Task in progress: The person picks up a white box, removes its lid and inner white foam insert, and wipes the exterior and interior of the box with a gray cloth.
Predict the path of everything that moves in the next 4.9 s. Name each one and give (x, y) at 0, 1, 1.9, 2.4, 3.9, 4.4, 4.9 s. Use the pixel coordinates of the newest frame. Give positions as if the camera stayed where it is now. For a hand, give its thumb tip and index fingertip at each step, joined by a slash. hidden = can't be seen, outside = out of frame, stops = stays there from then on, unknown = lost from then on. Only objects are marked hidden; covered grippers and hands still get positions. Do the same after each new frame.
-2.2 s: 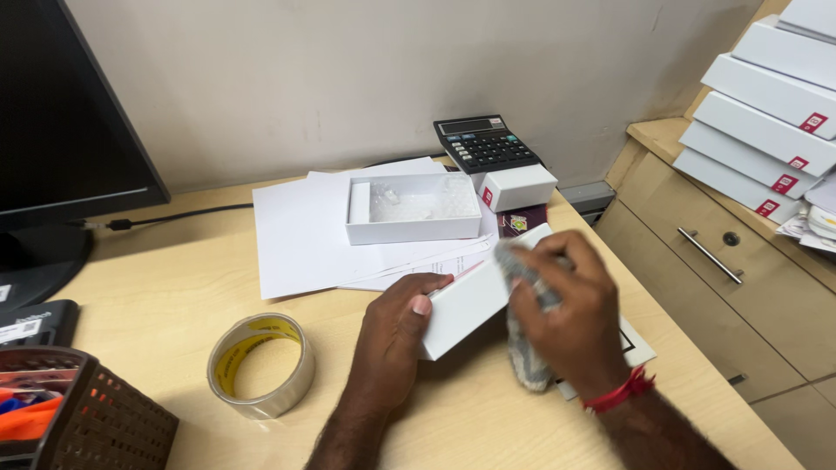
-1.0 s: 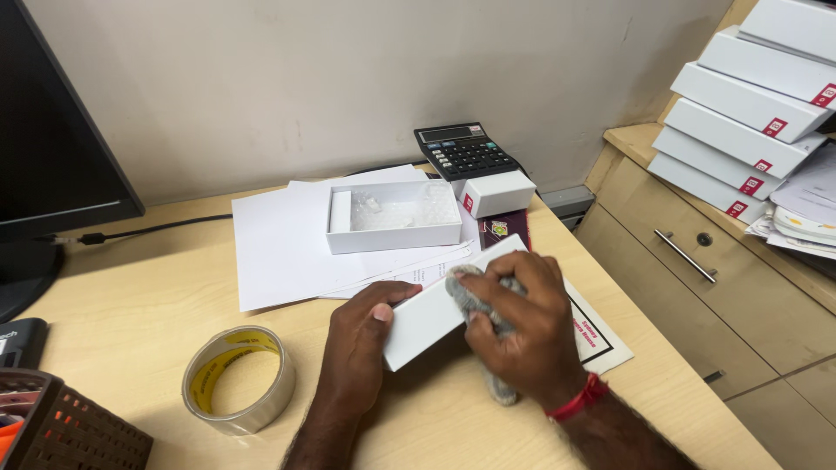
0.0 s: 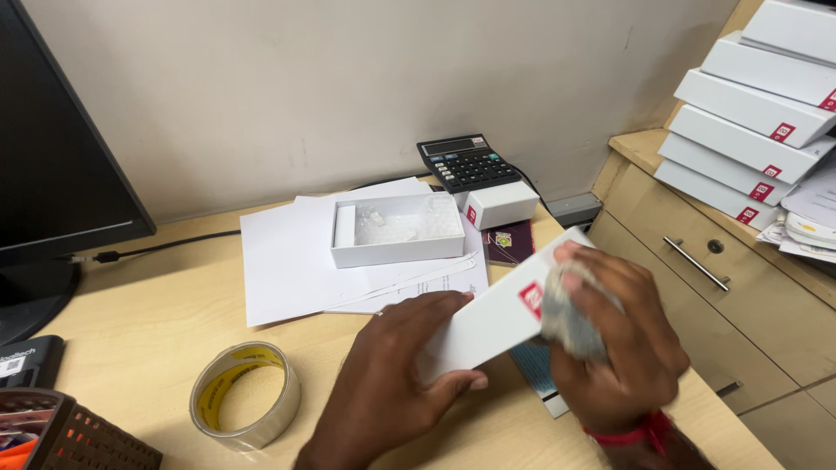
white box lid with red logo: (499, 311) (458, 292) (453, 296) (460, 296) (444, 293) (442, 301) (450, 298)
gray patterned cloth: (570, 313) (514, 327) (523, 320) (515, 332) (471, 339) (506, 352) (507, 356)
left hand: (483, 382)/(465, 302) (425, 346)/(425, 277) (419, 347)/(426, 280) (423, 343)/(432, 282) (411, 342)/(415, 282) (454, 349)/(419, 286) (465, 350)/(435, 283)
right hand: (550, 310)/(573, 280) (526, 287)/(523, 247) (523, 287)/(526, 251) (510, 306)/(509, 262) (460, 345)/(451, 303) (521, 292)/(509, 273) (536, 331)/(529, 283)

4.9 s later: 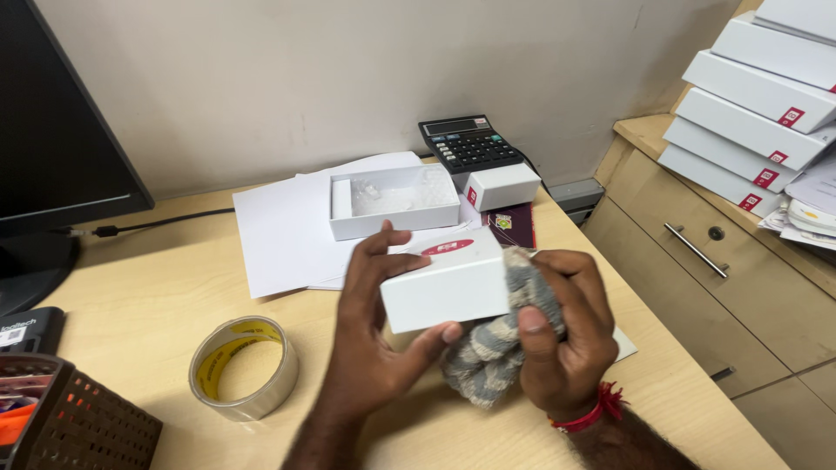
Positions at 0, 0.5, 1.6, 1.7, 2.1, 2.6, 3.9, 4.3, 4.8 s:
white box lid with red logo: (444, 277) (469, 253) (467, 261) (469, 262) (471, 261) (466, 263) (463, 268) stops
gray patterned cloth: (499, 333) (486, 326) (457, 325) (471, 325) (447, 344) (448, 347) (475, 331) (513, 320) (521, 313)
left hand: (458, 327)/(430, 261) (417, 316)/(414, 257) (414, 329)/(412, 267) (417, 329)/(414, 264) (414, 328)/(412, 266) (410, 330)/(408, 267) (404, 326)/(406, 265) stops
right hand: (528, 308)/(523, 262) (494, 284)/(498, 250) (437, 326)/(434, 276) (448, 322)/(439, 278) (438, 317)/(408, 291) (452, 316)/(421, 288) (485, 286)/(463, 256) (525, 261)/(510, 229) (534, 258)/(512, 229)

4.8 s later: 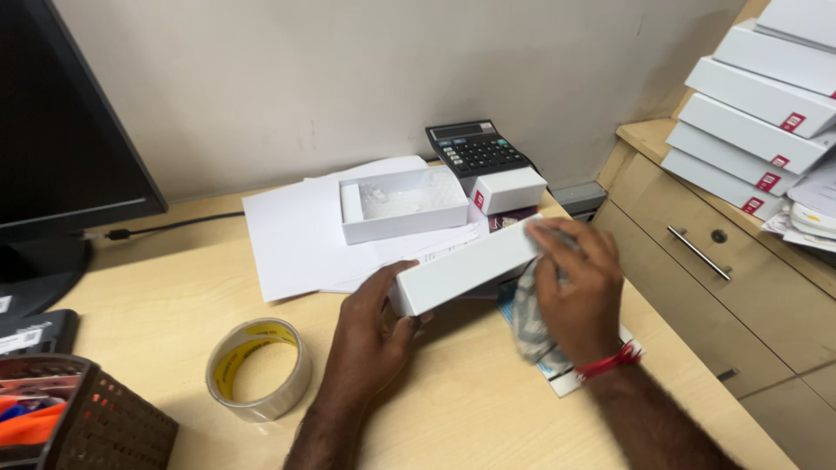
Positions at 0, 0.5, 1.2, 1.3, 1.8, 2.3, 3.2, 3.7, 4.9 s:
white box lid with red logo: (470, 266) (466, 266) (471, 265) (477, 261) (472, 263) (474, 250) (457, 245) (459, 249) (452, 248)
gray patterned cloth: (532, 311) (518, 311) (513, 314) (484, 325) (544, 297) (555, 303) (469, 329) (471, 338) (491, 323)
left hand: (413, 319)/(416, 263) (409, 319)/(413, 263) (415, 318)/(420, 259) (415, 318)/(419, 260) (412, 315)/(413, 256) (424, 293)/(381, 223) (433, 301)/(436, 247) stops
right hand: (544, 257)/(522, 228) (532, 253)/(512, 231) (521, 262)/(499, 238) (490, 288)/(468, 265) (558, 242)/(550, 216) (553, 268)/(570, 214) (481, 307)/(460, 264) (469, 333)/(446, 302) (503, 296)/(485, 270)

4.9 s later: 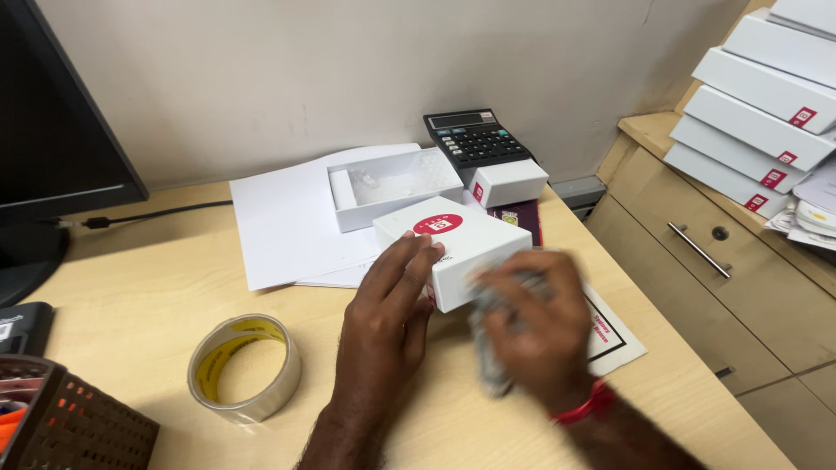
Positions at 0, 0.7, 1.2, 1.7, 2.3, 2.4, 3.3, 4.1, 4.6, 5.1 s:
white box lid with red logo: (453, 247) (462, 250) (453, 247) (442, 249) (418, 256) (421, 261) (434, 275) (455, 289) (435, 293) (451, 289)
gray patterned cloth: (492, 326) (475, 327) (482, 333) (474, 336) (479, 345) (474, 350) (523, 304) (470, 366) (487, 362) (464, 389)
left hand: (429, 300)/(438, 248) (430, 305)/(439, 249) (429, 310)/(424, 246) (427, 316)/(432, 272) (432, 317)/(423, 267) (427, 317)/(425, 268) (390, 292)/(371, 274) (389, 265)/(383, 253) (368, 265)/(378, 264) (385, 268)/(390, 264)
right hand: (505, 299)/(488, 271) (482, 318)/(466, 281) (477, 318)/(462, 280) (474, 312)/(458, 284) (473, 308)/(473, 270) (470, 319)/(470, 281) (522, 255)/(517, 224) (448, 314)/(444, 283) (473, 356)/(449, 310) (445, 366)/(430, 345)

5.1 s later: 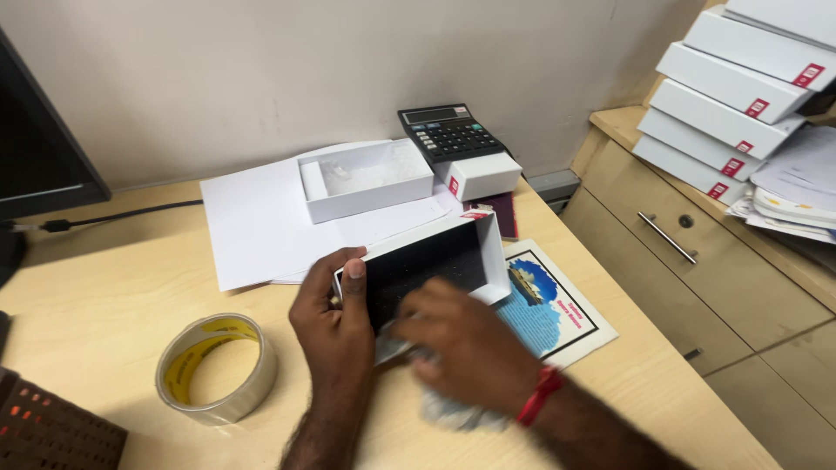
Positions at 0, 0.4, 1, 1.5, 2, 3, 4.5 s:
white box lid with red logo: (423, 281) (422, 273) (415, 280) (407, 277) (407, 274) (450, 272) (426, 245)
gray patterned cloth: (438, 379) (435, 392) (451, 366) (462, 361) (437, 402) (471, 386) (453, 309)
left hand: (356, 261)/(362, 258) (360, 264)/(357, 263) (354, 266)/(351, 264) (351, 262)/(348, 267) (344, 263)/(343, 271) (420, 302)/(399, 226) (413, 318)/(394, 247)
right hand: (419, 357)/(403, 336) (410, 365)/(398, 339) (430, 327)/(429, 317) (434, 324)/(427, 307) (399, 364)/(394, 343) (440, 337)/(429, 332) (474, 321)/(445, 309)

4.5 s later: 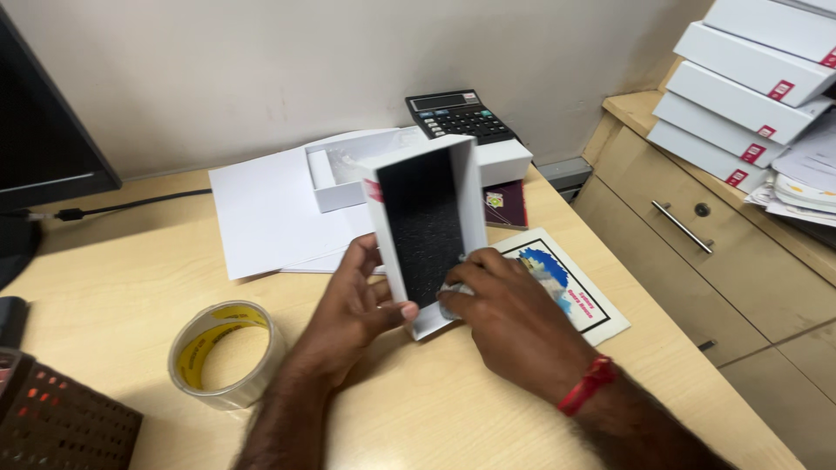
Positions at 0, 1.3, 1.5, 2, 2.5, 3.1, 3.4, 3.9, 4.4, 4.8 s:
white box lid with red logo: (428, 235) (440, 231) (440, 234) (438, 234) (446, 233) (441, 231) (446, 235) (430, 227) stops
gray patterned cloth: (456, 300) (461, 358) (471, 359) (466, 356) (451, 351) (438, 336) (434, 331) (413, 306) (447, 327) (429, 317)
left hand: (415, 310)/(396, 237) (418, 306)/(402, 245) (416, 309)/(402, 243) (416, 305)/(400, 240) (414, 301)/(388, 235) (424, 314)/(385, 223) (430, 319)/(386, 225) (424, 319)/(380, 227) (431, 326)/(381, 222) (419, 309)/(385, 232)
right hand: (478, 313)/(448, 301) (422, 314)/(427, 284) (432, 325)/(433, 294) (434, 312)/(429, 291) (433, 315)/(419, 299) (408, 316)/(400, 284) (408, 294)/(399, 264) (400, 300)/(411, 269) (429, 304)/(421, 277) (413, 289)/(404, 261)

